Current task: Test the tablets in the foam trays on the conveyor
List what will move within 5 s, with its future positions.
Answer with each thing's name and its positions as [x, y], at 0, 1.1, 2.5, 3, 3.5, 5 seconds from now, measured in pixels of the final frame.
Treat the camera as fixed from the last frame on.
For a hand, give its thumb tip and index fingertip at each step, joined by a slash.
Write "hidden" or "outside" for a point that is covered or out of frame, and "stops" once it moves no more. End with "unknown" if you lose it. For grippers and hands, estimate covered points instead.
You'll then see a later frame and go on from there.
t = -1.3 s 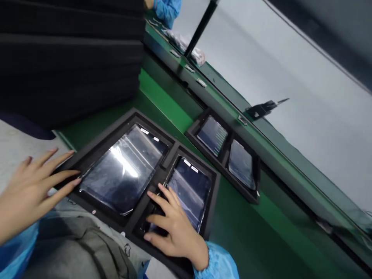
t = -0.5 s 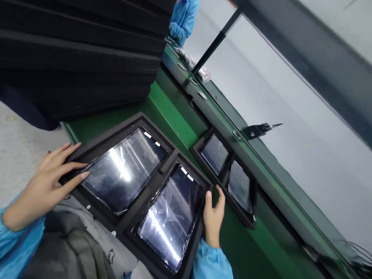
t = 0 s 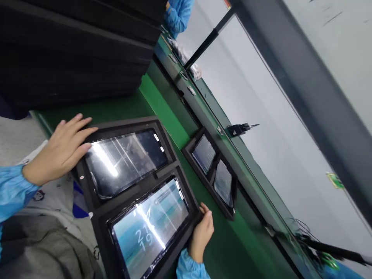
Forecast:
black foam tray with two tablets: [137, 195] [132, 182] [136, 177] [136, 176] [135, 175] [138, 177]
left hand: [86, 144]/[96, 127] [100, 148]/[106, 128] [67, 266]/[95, 229] outside/[77, 262] outside/[67, 260] outside/[79, 259]
right hand: [209, 210]/[200, 204] [160, 213]/[158, 197] [145, 174]/[140, 167] [144, 159]/[143, 151] [150, 170]/[142, 165] [150, 175]/[145, 167]

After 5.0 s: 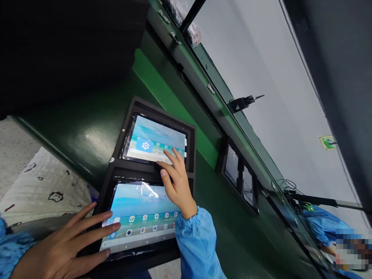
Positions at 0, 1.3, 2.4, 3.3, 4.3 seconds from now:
left hand: [94, 275]/[113, 256] [125, 236]/[134, 218] [101, 194]/[123, 187] [100, 179]/[110, 158] [131, 124]/[132, 111]
right hand: [163, 170]/[155, 162] [181, 155]/[175, 143] [182, 194]/[182, 180] [180, 209]/[186, 194] [188, 150]/[199, 139]

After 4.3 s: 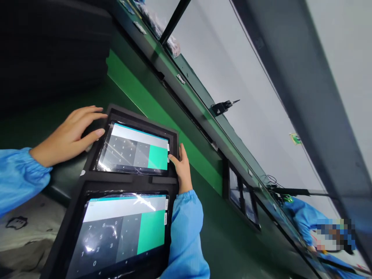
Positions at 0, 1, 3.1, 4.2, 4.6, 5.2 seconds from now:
black foam tray with two tablets: [130, 183] [131, 180] [122, 181] [121, 180] [125, 181] [127, 183]
left hand: [103, 130]/[107, 117] [113, 153]/[128, 143] unknown
right hand: [170, 154]/[181, 142] [168, 157]/[184, 143] [159, 232]/[183, 198] [160, 226]/[181, 197] [160, 227]/[181, 197] outside/[131, 240]

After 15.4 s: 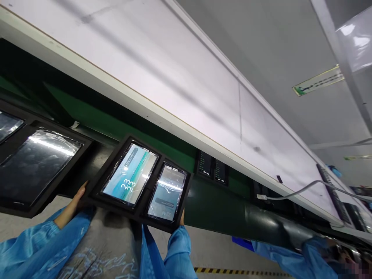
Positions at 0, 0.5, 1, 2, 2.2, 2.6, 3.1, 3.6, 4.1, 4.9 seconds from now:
black foam tray with two tablets: [148, 186] [142, 173] [135, 159] stops

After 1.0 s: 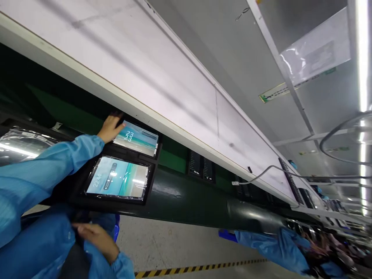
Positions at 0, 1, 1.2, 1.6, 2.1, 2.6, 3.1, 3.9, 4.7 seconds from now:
left hand: [124, 125]/[124, 120] [122, 129]/[119, 119] [108, 157]/[104, 141] [93, 179]/[90, 160] [92, 180]/[91, 160] [91, 181]/[90, 161] [89, 183]/[90, 162] [86, 181]/[91, 163] [99, 170]/[101, 153]
right hand: [81, 227]/[76, 223] [143, 178]/[143, 173] [151, 172]/[153, 167] [148, 178]/[153, 173] [138, 177]/[150, 169] [150, 178]/[160, 173] [124, 150]/[123, 144] [150, 146]/[152, 141] [144, 144]/[143, 138]

